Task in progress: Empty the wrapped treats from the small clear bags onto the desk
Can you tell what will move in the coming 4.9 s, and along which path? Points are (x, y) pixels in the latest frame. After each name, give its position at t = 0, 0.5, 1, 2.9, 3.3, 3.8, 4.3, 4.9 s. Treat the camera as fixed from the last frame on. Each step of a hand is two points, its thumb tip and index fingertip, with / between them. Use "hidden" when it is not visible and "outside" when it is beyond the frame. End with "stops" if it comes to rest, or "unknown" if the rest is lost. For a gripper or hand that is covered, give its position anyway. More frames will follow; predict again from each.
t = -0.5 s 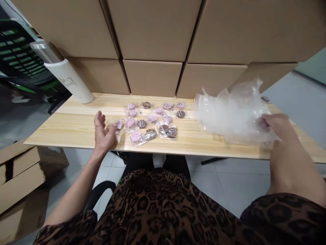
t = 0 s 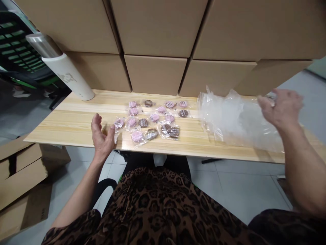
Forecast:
pile of wrapped pink and brown treats: (154, 120) (154, 120) (160, 117) (184, 112) (184, 116) (190, 110) (191, 116) (191, 116)
left hand: (115, 126)/(97, 113) (120, 128)/(108, 112) (156, 134)/(150, 114) unknown
right hand: (254, 99)/(265, 92) (198, 128)/(194, 112) (172, 131)/(166, 123) (183, 129)/(177, 119) (156, 111)/(156, 105) (176, 136)/(170, 123) (191, 144)/(186, 138) (177, 131)/(174, 120)

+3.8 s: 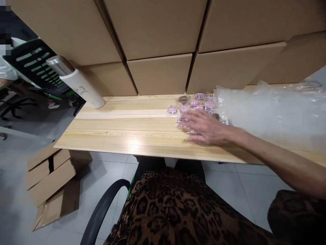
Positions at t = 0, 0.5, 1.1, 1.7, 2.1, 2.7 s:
pink wrapped treat: (173, 110) (173, 110) (166, 111) (159, 109) (161, 118) (160, 114)
pink wrapped treat: hidden (183, 123) (182, 123) (181, 108) (165, 111) (160, 110)
right hand: (185, 139)/(178, 125) (202, 147)/(195, 140) (186, 133)/(181, 122) (181, 98)/(178, 96) (163, 105)/(161, 106) (236, 91)/(246, 81)

